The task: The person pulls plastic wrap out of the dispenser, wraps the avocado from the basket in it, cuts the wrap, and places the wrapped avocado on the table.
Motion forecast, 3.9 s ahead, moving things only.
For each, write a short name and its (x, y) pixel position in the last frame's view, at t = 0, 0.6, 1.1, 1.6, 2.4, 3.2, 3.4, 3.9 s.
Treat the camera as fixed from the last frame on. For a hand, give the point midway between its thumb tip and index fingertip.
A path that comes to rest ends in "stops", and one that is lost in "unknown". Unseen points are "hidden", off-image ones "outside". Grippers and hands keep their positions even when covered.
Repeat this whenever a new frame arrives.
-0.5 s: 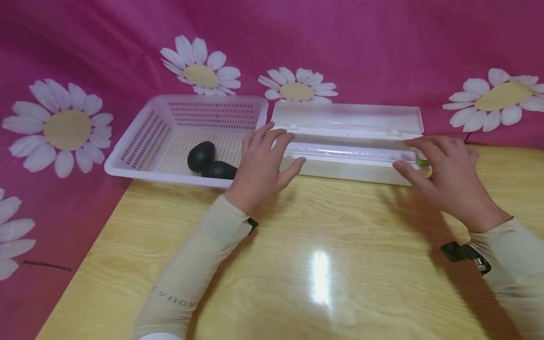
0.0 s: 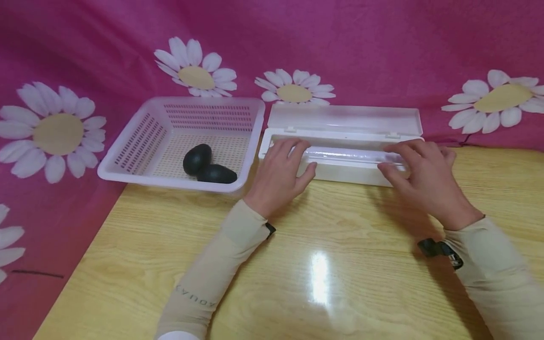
clear plastic wrap sheet: (347, 155) (347, 155) (338, 155) (338, 155) (336, 151) (339, 148) stops
left hand: (313, 155) (301, 150) (298, 152) (300, 152) (299, 142) stops
right hand: (381, 161) (377, 160) (377, 163) (375, 165) (375, 156) (384, 149) (387, 147) (386, 144)

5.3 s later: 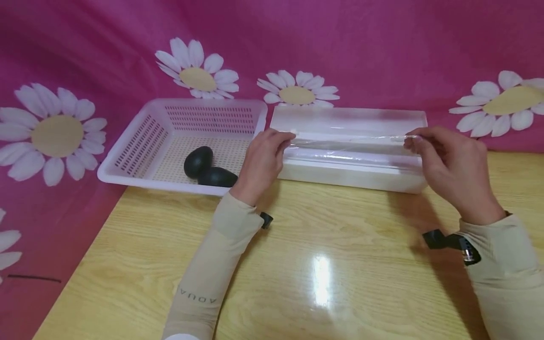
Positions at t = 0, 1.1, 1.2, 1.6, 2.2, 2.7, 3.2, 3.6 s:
clear plastic wrap sheet: (349, 145) (351, 143) (351, 143) (353, 144) (355, 141) (357, 137) stops
left hand: (294, 140) (290, 137) (289, 137) (290, 138) (290, 137) (284, 127) (279, 122) (275, 121)
right hand: (411, 138) (419, 136) (419, 136) (425, 135) (435, 128) (443, 121) (455, 116) (462, 114)

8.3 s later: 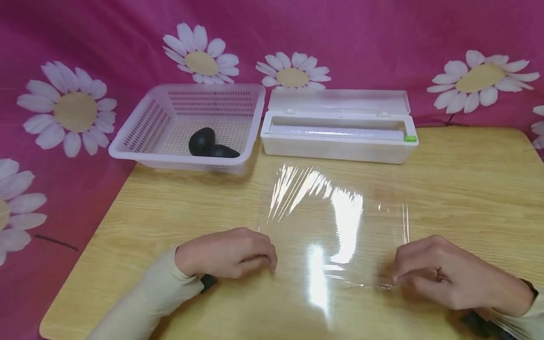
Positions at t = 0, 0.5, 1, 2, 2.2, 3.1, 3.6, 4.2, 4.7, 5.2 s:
left hand: (274, 261) (277, 268) (277, 271) (291, 228) (292, 221) (291, 218) (290, 218) (282, 201) (258, 167) (226, 139)
right hand: (396, 277) (387, 289) (384, 294) (384, 243) (389, 212) (366, 214) (366, 222) (361, 224) stops

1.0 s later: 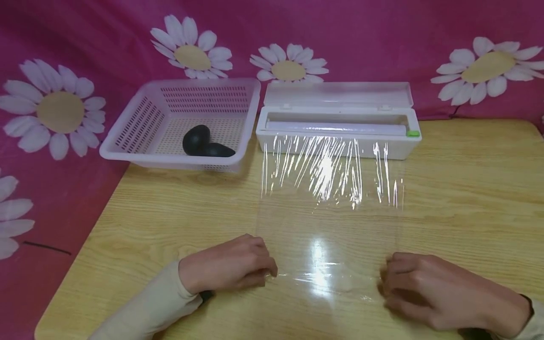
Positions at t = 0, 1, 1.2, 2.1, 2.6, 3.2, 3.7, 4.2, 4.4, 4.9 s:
left hand: (274, 274) (288, 229) (289, 222) (289, 218) (287, 218) (278, 201) (252, 167) (219, 138) (223, 146) (227, 153)
right hand: (385, 297) (385, 246) (391, 213) (365, 215) (366, 222) (361, 224) stops

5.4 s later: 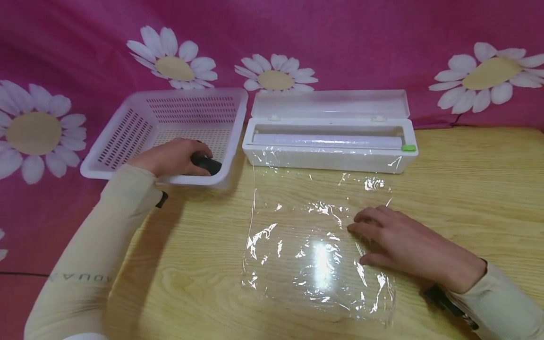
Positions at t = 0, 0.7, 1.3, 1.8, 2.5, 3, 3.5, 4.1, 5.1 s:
dark avocado: (205, 164) (208, 163) (202, 155) (194, 151) (208, 157) (234, 176) (264, 196) (298, 221) (313, 245)
left hand: (218, 168) (222, 166) (220, 162) (214, 156) (224, 157) (250, 173) (280, 196) (312, 222) (324, 246)

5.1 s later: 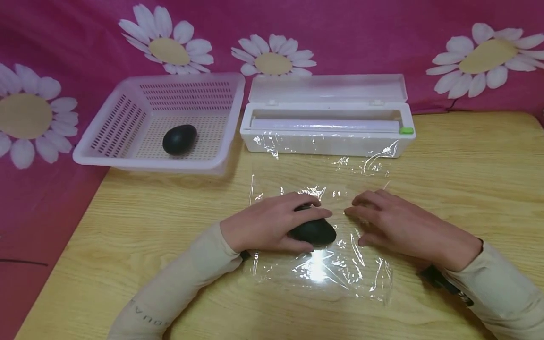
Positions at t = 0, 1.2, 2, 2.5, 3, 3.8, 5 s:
clear plastic wrap sheet: (323, 212) (323, 212) (319, 217) (319, 217) (319, 214) (321, 208) (321, 197)
left hand: (323, 230) (279, 236) (264, 273) (256, 271) (254, 265) (257, 253) (265, 219)
right hand: (350, 224) (347, 228) (357, 291) (366, 292) (364, 279) (360, 273) (371, 238)

